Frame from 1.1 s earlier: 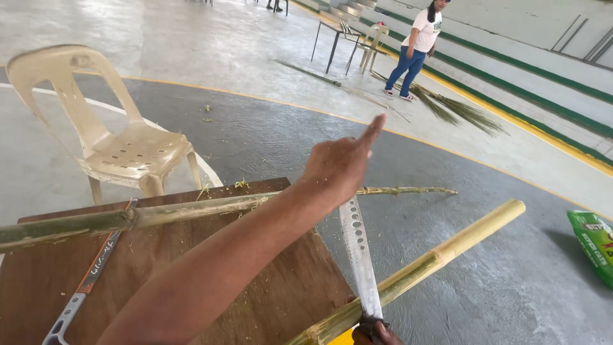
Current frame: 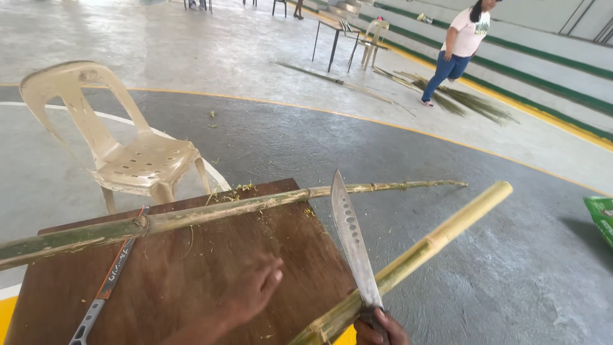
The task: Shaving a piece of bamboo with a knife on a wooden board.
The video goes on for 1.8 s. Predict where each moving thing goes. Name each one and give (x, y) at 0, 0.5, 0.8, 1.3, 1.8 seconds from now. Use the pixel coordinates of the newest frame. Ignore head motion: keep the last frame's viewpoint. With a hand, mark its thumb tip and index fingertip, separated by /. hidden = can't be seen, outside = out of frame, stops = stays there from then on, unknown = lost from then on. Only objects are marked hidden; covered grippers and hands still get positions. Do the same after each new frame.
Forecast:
large knife with perforated blade: (356, 251) (334, 244) (343, 242) (345, 255) (341, 248)
short shaved bamboo pole: (410, 260) (359, 257) (336, 255) (307, 253) (313, 256)
right hand: (381, 312)/(354, 293) (347, 278)/(336, 281) (362, 294)/(379, 255) (369, 305)/(379, 278) (363, 295)/(369, 275)

